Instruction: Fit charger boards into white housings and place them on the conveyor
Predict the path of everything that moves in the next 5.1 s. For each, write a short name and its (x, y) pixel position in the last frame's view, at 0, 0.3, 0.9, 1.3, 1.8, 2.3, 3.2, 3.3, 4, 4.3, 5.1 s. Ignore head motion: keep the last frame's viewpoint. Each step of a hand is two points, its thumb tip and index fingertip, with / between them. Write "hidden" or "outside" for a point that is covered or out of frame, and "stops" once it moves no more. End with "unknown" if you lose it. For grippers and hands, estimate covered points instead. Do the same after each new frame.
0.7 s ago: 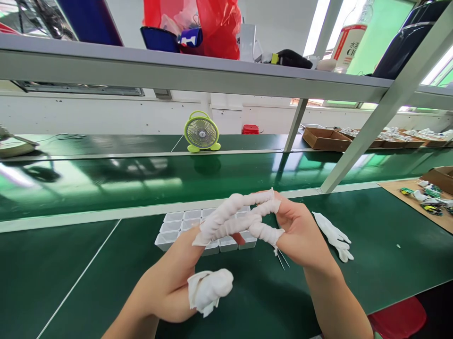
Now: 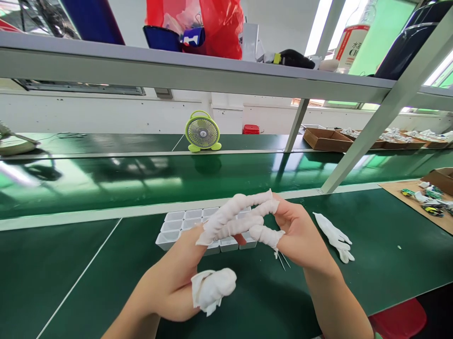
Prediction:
left hand: (233, 280)/(245, 199) (236, 282)/(254, 208) (235, 275)/(254, 207) (233, 276)/(246, 199) (229, 270)/(248, 204) (224, 251)/(235, 192) (202, 241)/(212, 185) (195, 238)/(206, 181) (222, 220)/(229, 198) (209, 237)/(213, 218) (210, 247)/(208, 243)
right hand: (246, 231)/(245, 220) (248, 228)/(246, 220) (248, 224)/(247, 221) (247, 227)/(247, 215) (248, 221)/(248, 222) (246, 219)/(246, 221) (245, 228)/(251, 232) (243, 230)/(247, 226) (249, 211)/(247, 209) (249, 234)/(241, 222) (251, 246)/(243, 228)

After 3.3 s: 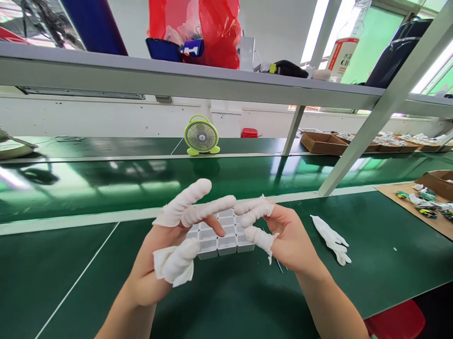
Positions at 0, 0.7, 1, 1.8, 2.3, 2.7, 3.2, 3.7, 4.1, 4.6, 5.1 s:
left hand: (194, 240)/(206, 186) (220, 223)/(228, 201) (208, 240)/(211, 222) (209, 251)/(207, 246) (207, 251)/(209, 250) (204, 252)/(208, 253) (207, 252)/(211, 245) (210, 253)/(215, 247) (209, 253)/(216, 247) (207, 253)/(214, 248) (211, 254)/(216, 242)
right hand: (241, 232)/(244, 228) (247, 214)/(244, 212) (247, 237)/(239, 225) (250, 249)/(241, 231) (251, 245)/(240, 231) (250, 244)/(239, 231) (250, 246)/(240, 230) (251, 247)/(239, 241) (250, 249)/(242, 250) (252, 249)/(244, 251) (250, 249)/(242, 244)

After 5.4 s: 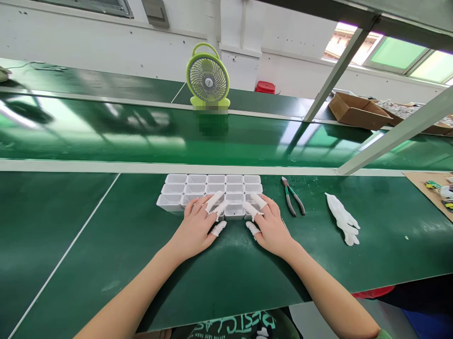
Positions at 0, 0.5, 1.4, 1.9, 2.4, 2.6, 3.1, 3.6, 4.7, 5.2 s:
left hand: (219, 221)/(223, 211) (217, 220)/(217, 219) (215, 221)/(219, 218) (219, 218)/(220, 208) (221, 222)/(221, 218) (221, 222)/(221, 218) (221, 222)/(221, 219) (220, 218)/(220, 209) (218, 216)/(217, 207) (218, 220)/(216, 219)
right hand: (253, 221)/(246, 213) (252, 223)/(243, 210) (255, 223)/(245, 215) (256, 218)/(252, 209) (257, 220)/(250, 215) (253, 221)/(250, 218) (255, 224)/(241, 208) (255, 224)/(240, 205) (257, 222)/(253, 218) (259, 222)/(251, 219)

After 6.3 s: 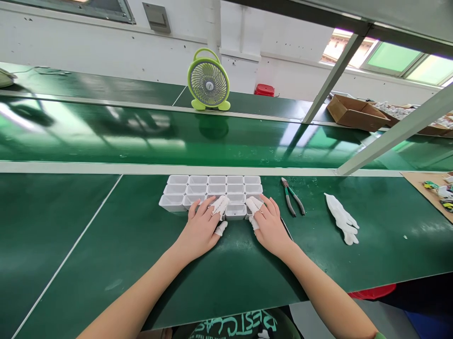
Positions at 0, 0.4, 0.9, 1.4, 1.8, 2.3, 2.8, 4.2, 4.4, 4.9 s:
left hand: (219, 222)/(218, 223) (219, 219)/(217, 220) (218, 218)/(217, 219) (219, 219)/(217, 219) (220, 219)/(217, 218) (219, 217)/(217, 215) (219, 218)/(216, 216) (220, 218)/(218, 215) (219, 218)/(220, 215) (220, 216)/(220, 210)
right hand: (260, 223)/(250, 219) (254, 216)/(254, 201) (253, 217)/(253, 213) (255, 218)/(252, 211) (254, 218)/(250, 207) (255, 220)/(251, 209) (255, 219)/(250, 208) stops

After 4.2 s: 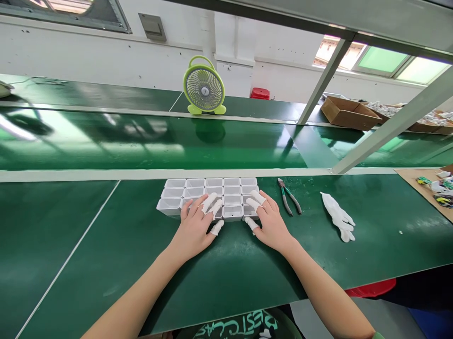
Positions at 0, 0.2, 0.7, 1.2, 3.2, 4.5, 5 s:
left hand: (217, 220)/(216, 217) (217, 220)/(218, 217) (217, 218)/(217, 211) (217, 219)/(214, 205) unknown
right hand: (251, 218)/(246, 204) (251, 217)/(246, 205) (251, 218)/(246, 206) (251, 219)/(250, 211) (251, 219)/(249, 210) (243, 219)/(244, 194) (245, 218)/(245, 199)

